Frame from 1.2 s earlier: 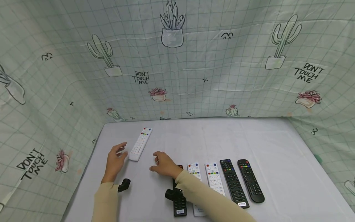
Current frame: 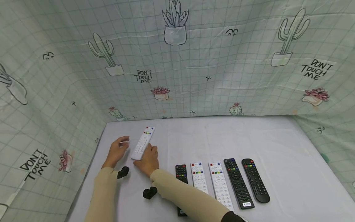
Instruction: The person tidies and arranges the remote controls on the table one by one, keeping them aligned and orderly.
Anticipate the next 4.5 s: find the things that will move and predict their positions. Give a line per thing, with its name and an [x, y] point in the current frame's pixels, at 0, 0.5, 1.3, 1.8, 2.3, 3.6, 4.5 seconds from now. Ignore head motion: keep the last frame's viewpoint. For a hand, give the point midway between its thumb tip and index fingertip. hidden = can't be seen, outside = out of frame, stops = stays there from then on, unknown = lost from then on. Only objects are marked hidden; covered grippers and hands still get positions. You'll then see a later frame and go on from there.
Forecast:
white remote control: [143, 143] [143, 143] [144, 141] [144, 141] [148, 139] [154, 140] [155, 142]
left hand: [130, 140] [133, 138] [134, 137] [135, 137] [135, 137] [144, 130] [145, 134]
right hand: [144, 152] [144, 148] [152, 146] [145, 146] [148, 144] [161, 146] [170, 147]

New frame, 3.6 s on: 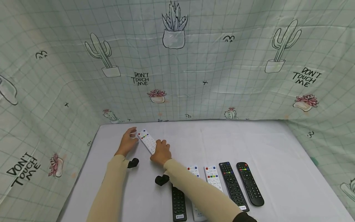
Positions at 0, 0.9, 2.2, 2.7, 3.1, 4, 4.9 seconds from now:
white remote control: [149, 142] [151, 144] [178, 151] [191, 156] [205, 161] [230, 167] [251, 170]
left hand: [139, 132] [140, 136] [160, 148] [172, 152] [184, 155] [207, 156] [231, 152]
right hand: [157, 149] [165, 150] [196, 153] [210, 158] [222, 163] [247, 173] [267, 182]

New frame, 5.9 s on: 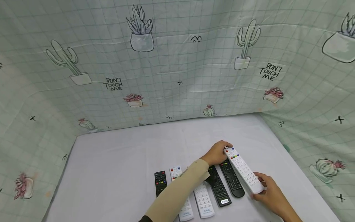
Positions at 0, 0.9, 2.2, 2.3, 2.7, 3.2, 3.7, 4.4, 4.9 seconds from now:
left hand: [229, 150] [234, 153] [204, 147] [199, 147] [177, 147] [154, 150] [138, 154] [124, 150] [125, 149]
right hand: [252, 182] [254, 186] [252, 172] [251, 170] [248, 162] [245, 154] [248, 147] [247, 136] [245, 133]

